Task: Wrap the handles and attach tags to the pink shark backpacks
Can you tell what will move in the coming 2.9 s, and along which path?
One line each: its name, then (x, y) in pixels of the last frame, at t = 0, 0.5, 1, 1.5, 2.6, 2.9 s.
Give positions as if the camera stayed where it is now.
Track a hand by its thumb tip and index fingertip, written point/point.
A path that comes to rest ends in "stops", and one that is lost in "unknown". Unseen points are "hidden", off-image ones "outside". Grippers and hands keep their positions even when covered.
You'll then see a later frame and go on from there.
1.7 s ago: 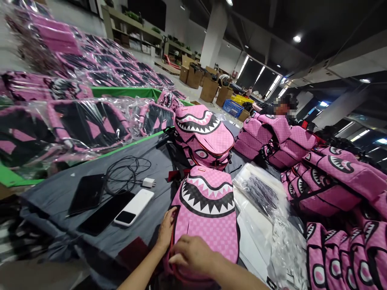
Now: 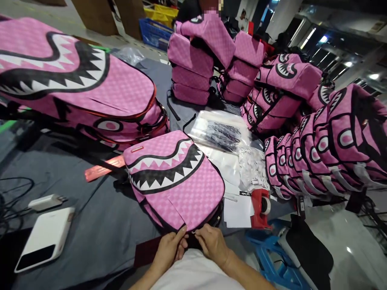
pink shark backpack: (175, 181) (168, 187) (162, 187) (169, 187) (185, 191) (195, 189)
right hand: (200, 233)/(197, 237) (205, 157)/(207, 159) (210, 224)/(210, 208) (221, 214)/(213, 204) (252, 186)/(247, 196) (232, 190)/(241, 200)

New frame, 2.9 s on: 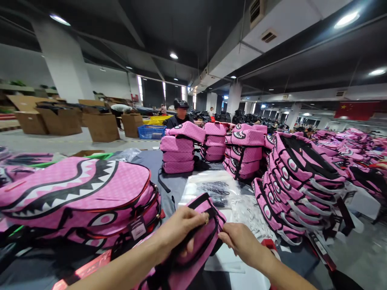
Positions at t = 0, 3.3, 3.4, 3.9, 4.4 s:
pink shark backpack: (184, 250) (141, 266) stops
translucent white wrapping sheet: hidden (229, 286) outside outside (138, 276)
left hand: (214, 213)/(204, 233) outside (226, 287)/outside outside (77, 267)/(76, 272)
right hand: (213, 236)/(225, 245) outside outside (226, 289)/(223, 281) (177, 213)/(184, 220)

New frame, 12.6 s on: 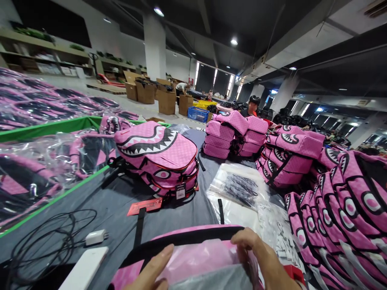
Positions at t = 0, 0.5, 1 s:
pink shark backpack: (190, 262) (199, 259) (213, 261)
translucent white wrapping sheet: (203, 267) (199, 255) (202, 245)
right hand: (232, 287)/(231, 247) (222, 247)/(237, 237) (223, 236)/(229, 223)

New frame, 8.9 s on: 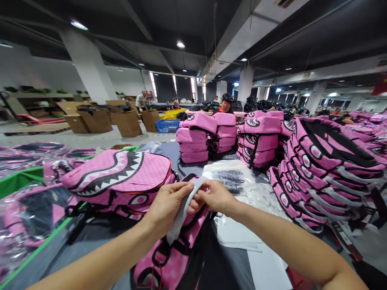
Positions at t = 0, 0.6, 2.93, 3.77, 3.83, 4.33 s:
pink shark backpack: (178, 246) (175, 255) (174, 208) stops
translucent white wrapping sheet: (183, 209) (184, 209) hidden (169, 181) stops
translucent white wrapping sheet: hidden hidden (265, 266) (233, 257) (233, 260) (212, 261)
left hand: (196, 184)/(197, 190) (203, 181)/(189, 174) unknown
right hand: (191, 192)/(195, 193) (198, 183)/(193, 191) (262, 265)/(265, 270) (246, 243)/(242, 240) (242, 240)/(239, 240) (217, 235)/(214, 240)

